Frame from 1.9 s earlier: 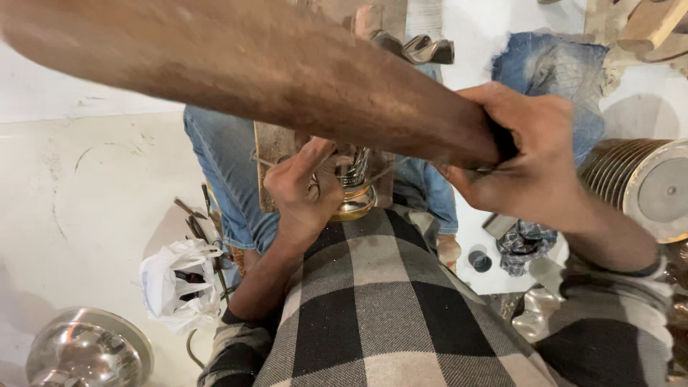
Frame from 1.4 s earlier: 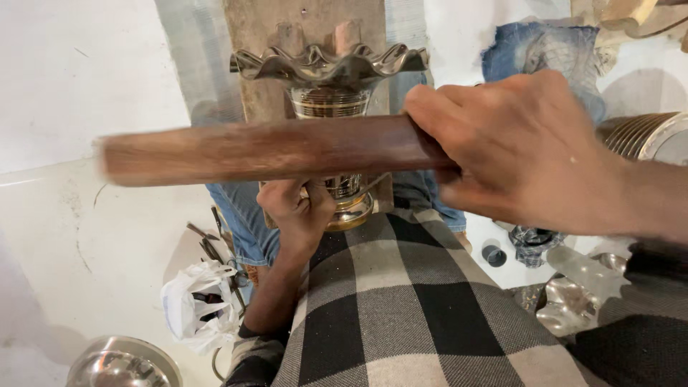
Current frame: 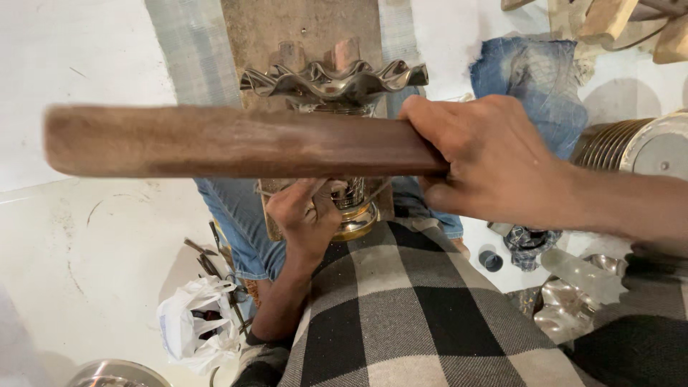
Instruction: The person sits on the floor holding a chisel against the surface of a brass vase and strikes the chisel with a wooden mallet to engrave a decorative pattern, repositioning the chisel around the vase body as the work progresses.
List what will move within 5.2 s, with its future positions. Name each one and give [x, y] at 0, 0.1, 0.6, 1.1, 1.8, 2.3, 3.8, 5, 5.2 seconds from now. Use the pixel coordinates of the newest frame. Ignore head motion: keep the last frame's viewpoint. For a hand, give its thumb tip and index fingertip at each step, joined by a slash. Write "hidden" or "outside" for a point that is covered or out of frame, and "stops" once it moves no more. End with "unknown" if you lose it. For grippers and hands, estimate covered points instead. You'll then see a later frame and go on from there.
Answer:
wooden mallet stick: [253, 143] [301, 164] [290, 125] [326, 66] [333, 106] [351, 105] [389, 134] [608, 149] [623, 102]
small metal chisel: hidden hidden [342, 174] [354, 165] [360, 164] [368, 161] [371, 168] [421, 151] [425, 149]
left hand: [325, 180]/[328, 166] [322, 184]/[330, 167] [328, 184]/[333, 162] [327, 185]/[339, 152] [333, 186]/[350, 151] [339, 194]/[354, 149] [347, 181]/[371, 153] [377, 154]/[415, 134] [378, 154]/[419, 133]
right hand: [436, 171]/[426, 140] [439, 172]/[427, 142] [453, 165]/[444, 136] [448, 156]/[445, 129] [464, 167]/[456, 134] [461, 170]/[463, 140] [467, 185]/[469, 157] [500, 160]/[518, 155] [511, 149]/[527, 149]

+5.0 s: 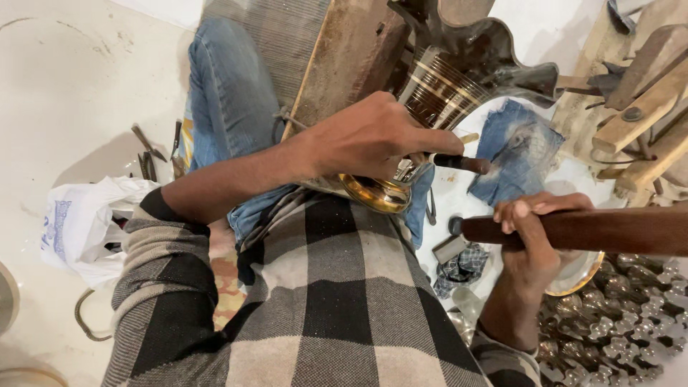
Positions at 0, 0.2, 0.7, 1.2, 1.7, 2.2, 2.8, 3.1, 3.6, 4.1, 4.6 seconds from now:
wooden mallet stick: [597, 230] [616, 201] [535, 194] [560, 223] [581, 267] [604, 242] [636, 244] [529, 209] [601, 257] [591, 274] [518, 241]
small metal chisel: [454, 162] [456, 162] [456, 169] [455, 173] [454, 183] [452, 161] [454, 165] [454, 168] [454, 178] [452, 188] [451, 194]
left hand: [407, 144]/[461, 144] [408, 145]/[463, 146] [411, 145]/[464, 152] [413, 145]/[464, 158] [416, 142]/[456, 168] [407, 143]/[463, 143] [413, 139]/[460, 149] [412, 141]/[461, 155] [414, 145]/[466, 164] [417, 142]/[450, 169] [427, 151]/[459, 183]
right hand: [508, 202]/[524, 204] [514, 196]/[526, 202] [515, 210]/[529, 207] [520, 220]/[529, 221] [502, 233]/[517, 234] [530, 217]/[547, 221] [532, 206]/[546, 204] [518, 215]/[538, 217] [526, 230]/[550, 227] [520, 240]/[534, 249] [509, 236]/[534, 240]

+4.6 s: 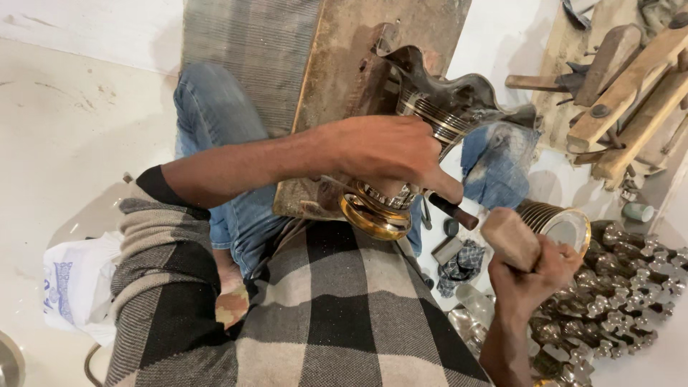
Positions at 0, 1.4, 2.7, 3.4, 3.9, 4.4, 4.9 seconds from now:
wooden mallet stick: [513, 240] [528, 292] [536, 294] [514, 308] [472, 257] [456, 256] [412, 134]
small metal chisel: [446, 206] [446, 223] [445, 213] [437, 221] [438, 219] [397, 152] [369, 150]
left hand: [418, 168]/[452, 195] [430, 186]/[437, 196] [416, 173]/[449, 198] [420, 181]/[443, 207] [432, 186]/[439, 206] [371, 165]/[402, 132] [362, 153]/[375, 138]
right hand: [504, 236]/[527, 237] [484, 262]/[500, 260] [457, 254]/[469, 258] [468, 252]/[478, 260] [456, 247]/[470, 253] [382, 204]/[392, 200] [436, 213]/[454, 190]

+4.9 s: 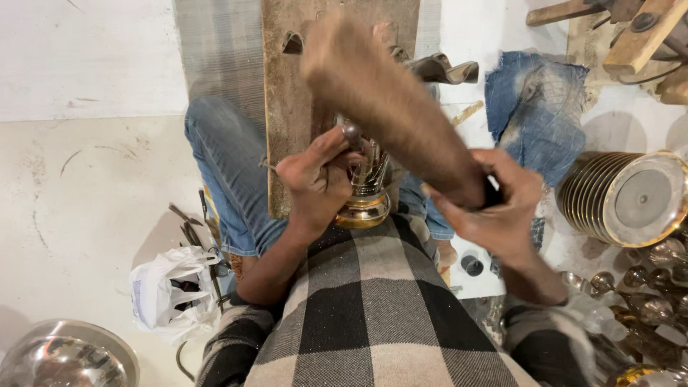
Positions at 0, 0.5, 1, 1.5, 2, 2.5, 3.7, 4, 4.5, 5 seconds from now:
wooden mallet stick: [392, 113] [336, 105] [311, 109] [269, 98] [325, 66] [319, 143] [256, 105] [254, 119] [241, 138] [252, 128]
small metal chisel: [351, 140] [351, 149] [353, 153] [349, 153] [344, 152] hidden hidden hidden hidden hidden
left hand: [348, 143]/[353, 127] [342, 146]/[348, 135] [345, 145]/[352, 138] [346, 147]/[351, 140] [335, 160]/[340, 139] [319, 161]/[325, 151] [313, 167]/[317, 156] [316, 166]/[320, 160] [313, 163]/[314, 159] [312, 164]/[319, 151]
right hand: [438, 191]/[450, 162] [491, 150]/[489, 112] [473, 138]/[468, 111] [471, 137]/[466, 112] [409, 179]/[416, 132] [444, 167]/[444, 127] [430, 164]/[421, 113] [426, 163]/[421, 115] [420, 168]/[420, 127] [425, 158]/[424, 111]

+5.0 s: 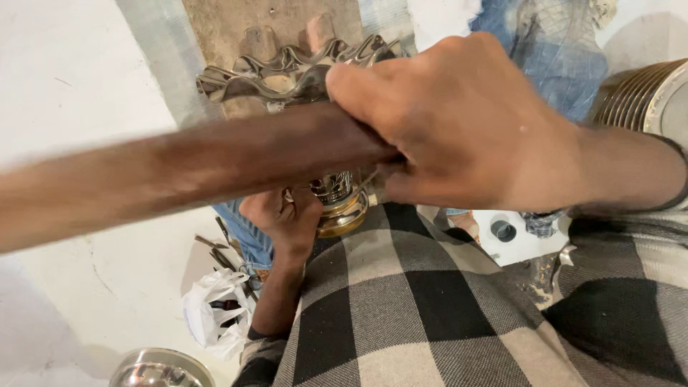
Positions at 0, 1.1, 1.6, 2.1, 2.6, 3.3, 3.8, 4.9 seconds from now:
wooden mallet stick: [193, 172] [302, 76] [290, 56] outside outside outside outside [447, 108]
small metal chisel: hidden [339, 136] [354, 124] [225, 120] [203, 204] [249, 166] [306, 195] [381, 166]
engraved brass vase with wavy rim: [328, 181] [328, 181] [328, 181] [328, 181] [328, 181] [314, 140] [324, 144] [315, 142]
left hand: [298, 173]/[300, 159] [317, 139]/[327, 119] [336, 150]/[345, 112] [252, 121]/[227, 108] [209, 188]/[185, 195] [273, 162]/[243, 153] [330, 183]/[306, 180] [342, 193]/[365, 153]
right hand: [385, 149]/[360, 106] [419, 155]/[409, 96] [447, 121]/[442, 76] [435, 109]/[453, 101] [435, 95]/[462, 75] [334, 3]/outside outside [459, 175]/[478, 167]

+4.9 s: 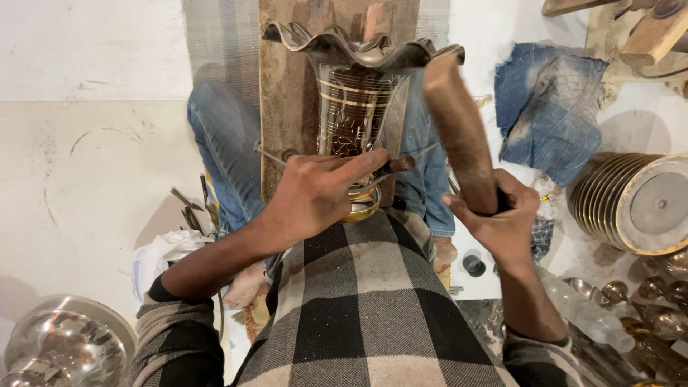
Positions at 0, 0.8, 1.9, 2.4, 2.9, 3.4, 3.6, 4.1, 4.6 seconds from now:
wooden mallet stick: [460, 134] [419, 146] [456, 120] [409, 143] [390, 135] [428, 122] [411, 143] [563, 131] [383, 123]
small metal chisel: [391, 168] [380, 168] [392, 164] [400, 192] [407, 222] [416, 255] [416, 274] [318, 133] [325, 144]
left hand: [344, 183]/[381, 149] [352, 192]/[383, 149] [356, 172]/[390, 144] [343, 170]/[371, 155] [341, 164]/[372, 150] [375, 233]/[402, 226] [368, 259]/[410, 249] [331, 147]/[328, 125] [333, 148]/[330, 128]
right hand: [454, 199]/[473, 197] [477, 193]/[487, 176] [482, 184]/[487, 166] [476, 186]/[481, 162] [460, 179]/[468, 155] [396, 223]/[398, 213] [391, 222]/[399, 215] [415, 227]/[427, 198] [393, 213]/[409, 187]

